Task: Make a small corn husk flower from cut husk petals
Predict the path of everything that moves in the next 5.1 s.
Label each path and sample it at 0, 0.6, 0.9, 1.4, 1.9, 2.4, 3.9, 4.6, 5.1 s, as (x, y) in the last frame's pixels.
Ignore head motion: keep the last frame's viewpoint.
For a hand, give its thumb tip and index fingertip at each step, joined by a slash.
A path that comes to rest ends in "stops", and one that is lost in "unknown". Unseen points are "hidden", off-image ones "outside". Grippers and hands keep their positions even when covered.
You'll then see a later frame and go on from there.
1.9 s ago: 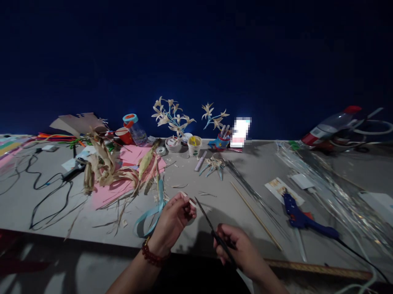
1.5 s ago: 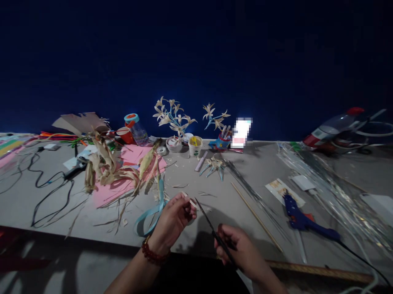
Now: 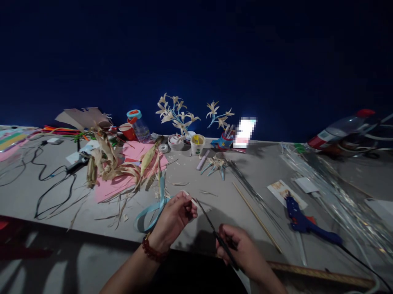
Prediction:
black-handled scissors: (217, 234) (232, 213) (228, 210) (221, 209) (205, 227) (205, 229) (229, 212) (230, 216) (215, 227)
thin corn husk petal strip: (190, 198) (190, 204) (190, 208) (200, 221) (198, 207) (197, 206) (201, 221) (190, 207) (184, 203)
left hand: (193, 196)/(189, 202) (192, 199)/(188, 205) (194, 207)/(191, 211) (199, 230)/(201, 228) (195, 211)/(194, 216) (196, 209)/(194, 215) (194, 205)/(195, 203) (201, 216)/(199, 222) (192, 208)/(192, 211)
right hand: (209, 249)/(220, 248) (212, 223)/(214, 213) (205, 214)/(211, 210) (201, 224)/(207, 213) (203, 240)/(205, 240) (199, 242)/(206, 243) (208, 226)/(214, 219) (205, 229)/(212, 219) (206, 239)/(208, 233)

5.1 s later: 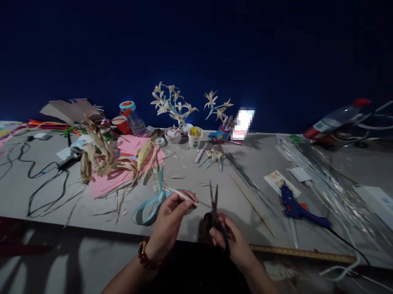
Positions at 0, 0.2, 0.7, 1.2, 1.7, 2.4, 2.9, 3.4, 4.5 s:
black-handled scissors: (215, 217) (208, 227) (205, 223) (206, 223) (208, 226) (211, 225) (214, 222) (221, 204) (216, 211)
thin corn husk petal strip: (184, 195) (184, 194) (183, 195) (183, 195) (184, 194) (185, 194) (186, 195) (196, 202) (193, 191)
left hand: (192, 199)/(192, 203) (191, 198)/(192, 200) (192, 199)/(191, 202) (193, 199)/(192, 201) (195, 198)/(195, 201) (196, 200)/(195, 203) (196, 202)/(195, 207) (200, 213)/(197, 223) (201, 204)/(200, 209)
right hand: (206, 228)/(207, 222) (201, 242)/(203, 239) (197, 237)/(205, 239) (196, 237)/(206, 239) (199, 239)/(208, 239) (199, 235)/(215, 237) (205, 234)/(210, 232) (201, 215)/(208, 214) (207, 224)/(212, 222)

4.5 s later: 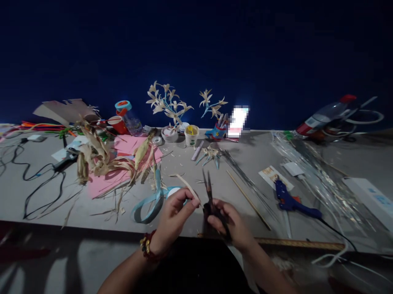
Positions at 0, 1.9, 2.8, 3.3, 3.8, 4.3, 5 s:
black-handled scissors: (212, 206) hidden (218, 197) (209, 219) (209, 219) (209, 218) (224, 196)
thin corn husk petal strip: (189, 187) (198, 201) (200, 204) (197, 195) (197, 195) (197, 195) (209, 212)
left hand: (198, 199)/(196, 204) (202, 202)/(196, 206) (203, 203)/(198, 207) (200, 198)/(195, 203) (200, 198)/(195, 204) (200, 197)/(196, 203) (206, 217)/(204, 219)

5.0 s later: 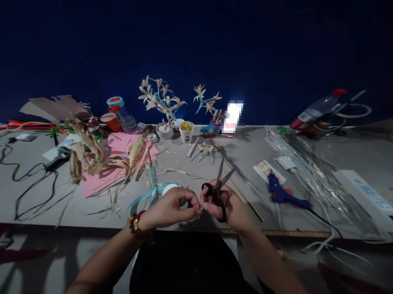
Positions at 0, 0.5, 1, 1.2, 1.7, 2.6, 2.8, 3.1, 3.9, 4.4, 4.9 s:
black-handled scissors: (217, 190) (227, 192) (223, 194) (223, 193) (211, 219) (210, 220) (210, 218) (210, 215) (212, 217) (214, 215) (212, 212)
thin corn husk petal strip: (202, 207) (199, 198) (197, 201) (198, 203) (189, 191) (189, 192) (189, 191) (189, 192) (192, 198) stops
left hand: (200, 211)/(197, 214) (192, 196)/(191, 198) (195, 199)/(196, 203) (194, 197)/(193, 202) (191, 194)/(189, 199) (192, 194)/(189, 199) (192, 194)/(189, 199) (192, 193)/(189, 199) (196, 200)/(192, 206) (194, 198)/(192, 204) (193, 198)/(190, 204)
right hand: (200, 206)/(203, 194) (203, 201)/(210, 194) (198, 204)/(206, 198) (200, 204)/(205, 199) (203, 236)/(211, 231) (201, 234)/(214, 232) (202, 233)/(216, 231) (201, 228)/(217, 229) (204, 234)/(220, 229) (205, 230)/(223, 227) (205, 225)/(225, 226)

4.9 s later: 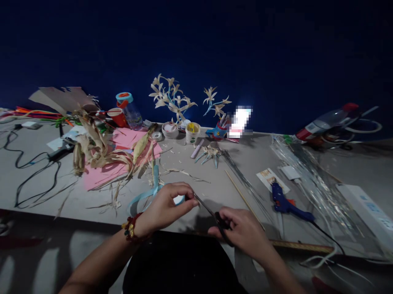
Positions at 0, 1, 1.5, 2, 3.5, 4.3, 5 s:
black-handled scissors: (215, 216) (228, 205) (228, 202) stops
thin corn husk petal strip: (196, 200) (197, 201) (192, 206) (194, 214) (199, 220) (199, 217) (197, 217)
left hand: (198, 201)/(195, 206) (200, 201)/(194, 204) (194, 204)/(188, 209) (193, 213)/(194, 206) (197, 220)/(198, 227) (195, 220)/(199, 225) (191, 218)/(194, 225)
right hand: (207, 228)/(228, 231) (234, 215)/(237, 212) (228, 212)/(230, 214) (203, 219)/(199, 221) (204, 224)/(200, 228) (204, 217)/(201, 221) (205, 214)/(201, 218)

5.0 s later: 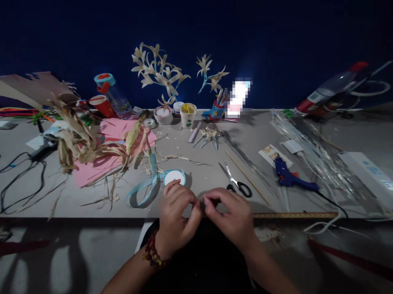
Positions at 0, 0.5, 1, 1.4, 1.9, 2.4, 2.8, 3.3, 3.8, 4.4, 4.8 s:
thin corn husk petal strip: (201, 200) (201, 199) (200, 198) (200, 198) (204, 199) (208, 199) (209, 198) (206, 197) stops
left hand: (195, 202)/(199, 209) (195, 201)/(198, 208) (195, 200)/(197, 207) (194, 200)/(199, 204) (199, 200)/(205, 203) (201, 202)/(205, 202) (198, 200)/(203, 199) (201, 199)/(205, 203) (201, 198)/(205, 203) (197, 195)/(204, 197) (194, 198)/(201, 194)
right hand: (210, 196)/(207, 201) (206, 198)/(204, 200) (209, 197)/(207, 199) (209, 200)/(206, 199) (210, 201)/(206, 205) (214, 200)/(212, 205) (218, 198)/(215, 202) (212, 197)/(209, 202) (212, 198)/(207, 200) (212, 199)/(208, 201) (208, 205)/(209, 207)

